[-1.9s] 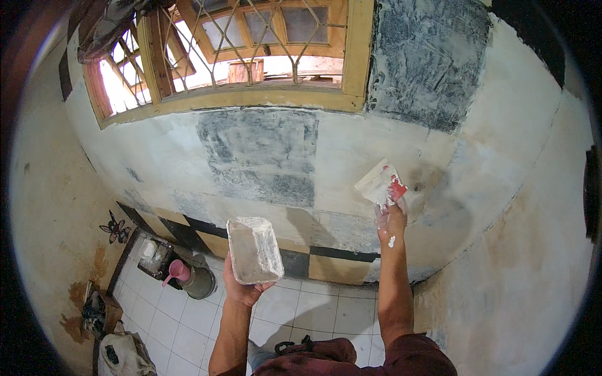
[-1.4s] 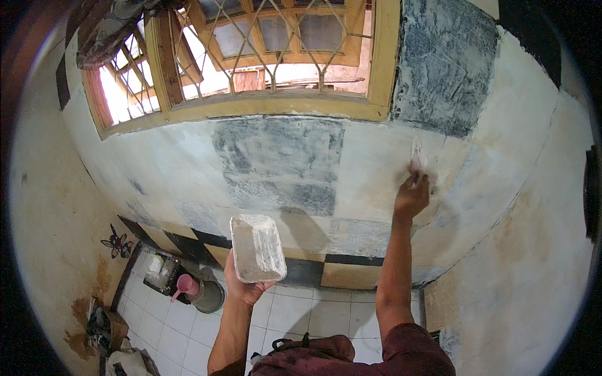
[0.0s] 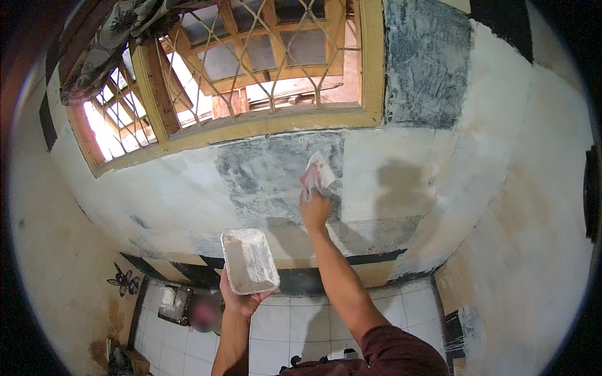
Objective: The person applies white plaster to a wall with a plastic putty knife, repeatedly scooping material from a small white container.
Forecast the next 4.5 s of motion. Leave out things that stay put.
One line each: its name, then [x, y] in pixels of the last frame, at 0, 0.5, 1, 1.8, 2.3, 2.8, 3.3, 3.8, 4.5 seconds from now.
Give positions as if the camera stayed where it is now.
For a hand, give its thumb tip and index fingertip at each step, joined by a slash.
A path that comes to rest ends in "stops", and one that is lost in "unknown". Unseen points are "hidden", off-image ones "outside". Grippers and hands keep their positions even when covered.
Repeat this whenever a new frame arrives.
white rectangular plastic plaster container: [249, 261] [264, 270] [263, 272] [252, 274] [256, 273] [279, 271] [301, 277] [310, 278] [302, 292]
red plastic putty knife: [318, 175] [333, 201] [416, 167] [364, 161] [365, 161] [386, 175] [404, 186] [407, 184] [363, 202]
left hand: [228, 266]/[252, 257] [241, 273]/[266, 264] [242, 279]/[265, 265] [229, 282]/[252, 268] [237, 280]/[258, 266] [259, 279]/[281, 264] [280, 287]/[302, 270] [290, 286]/[311, 270] [283, 301]/[302, 282]
right hand: [310, 191]/[314, 187] [343, 210]/[342, 204] [411, 173]/[416, 163] [357, 188]/[354, 180] [365, 184]/[364, 182] [388, 194]/[386, 191] [404, 196]/[402, 191] [407, 200]/[405, 193] [367, 217]/[361, 210]

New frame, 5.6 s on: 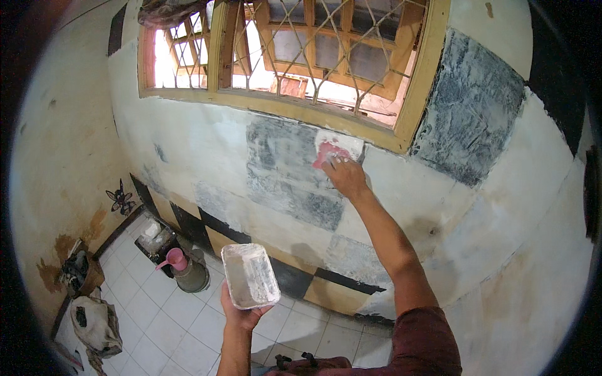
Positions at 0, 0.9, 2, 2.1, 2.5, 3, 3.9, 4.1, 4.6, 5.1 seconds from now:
white rectangular plastic plaster container: [250, 276] [213, 251] [235, 241] [242, 244] [262, 252] [289, 257] [312, 261] [307, 262] stops
red plastic putty knife: [336, 151] [389, 179] [372, 179] [381, 194] [403, 191] [418, 187] [353, 255] [341, 258] [332, 262] [352, 251]
left hand: [227, 279]/[254, 268] [196, 249]/[220, 246] [214, 238]/[239, 237] [221, 241]/[245, 240] [240, 248]/[265, 246] [269, 253]/[295, 250] [289, 254]/[317, 253] [284, 255]/[313, 255] [282, 257]/[311, 257] [280, 257]/[308, 253]
right hand: [331, 181]/[325, 174] [386, 176]/[397, 172] [358, 207]/[362, 191] [363, 213]/[368, 198] [388, 214]/[387, 205] [405, 205]/[409, 195] [374, 251]/[365, 242] [359, 253]/[353, 246] [346, 264]/[342, 260] [359, 269]/[358, 265]

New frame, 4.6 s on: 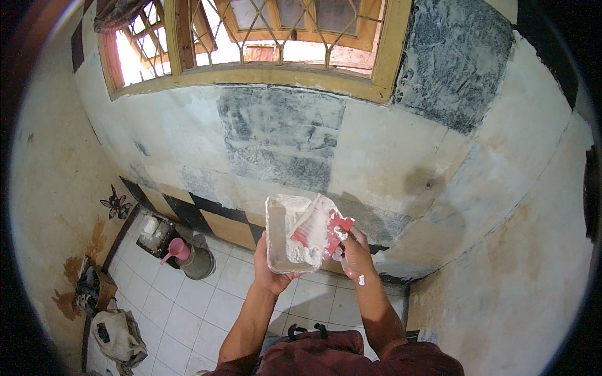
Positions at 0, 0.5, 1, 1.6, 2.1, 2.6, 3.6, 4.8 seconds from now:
white rectangular plastic plaster container: [293, 234] [291, 232] [295, 231] [298, 229] [301, 228] [290, 229] [300, 235] [302, 241]
red plastic putty knife: [323, 228] [341, 214] [329, 217] [319, 216] [325, 223] [341, 216] [329, 221] [329, 219]
right hand: [337, 228]/[333, 225] [351, 233]/[349, 228] [332, 237]/[334, 236] [323, 236]/[326, 235] [327, 240]/[327, 236] [359, 211]/[347, 213] [336, 226]/[336, 235] [334, 226]/[336, 235]

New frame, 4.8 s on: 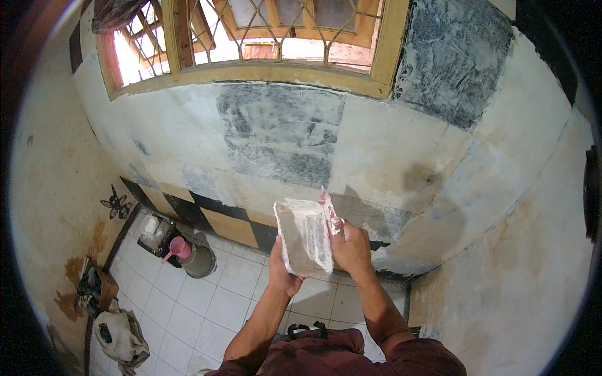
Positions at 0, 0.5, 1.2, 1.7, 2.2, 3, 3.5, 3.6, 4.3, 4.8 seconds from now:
white rectangular plastic plaster container: [304, 237] [295, 230] [295, 232] [298, 235] [298, 233] [297, 216] [300, 215] [301, 215] [298, 218] [294, 219]
red plastic putty knife: [330, 214] [343, 218] [352, 188] [340, 184] [341, 185] [326, 211] [327, 203] [327, 204] [315, 211] [312, 213]
left hand: [280, 237]/[304, 232] [269, 229]/[297, 221] [271, 231]/[302, 224] [274, 233]/[304, 226] [272, 230]/[302, 223] [270, 216]/[298, 209] [273, 218]/[295, 207] [275, 218]/[296, 206] [274, 223]/[295, 211] [270, 222]/[291, 210]
right hand: [336, 222]/[337, 230] [363, 205]/[351, 210] [365, 183]/[363, 169] [343, 170]/[341, 155] [342, 170]/[333, 159] [334, 192]/[334, 185] [339, 188]/[345, 177] [335, 191]/[342, 180] [321, 204]/[328, 198] [323, 205]/[330, 200]

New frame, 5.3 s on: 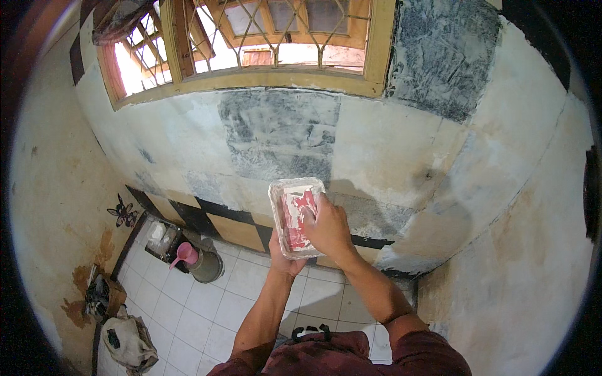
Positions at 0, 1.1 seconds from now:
red plastic putty knife: [300, 216] [315, 213]
right hand: [307, 210]/[314, 204] [329, 201]/[326, 199]

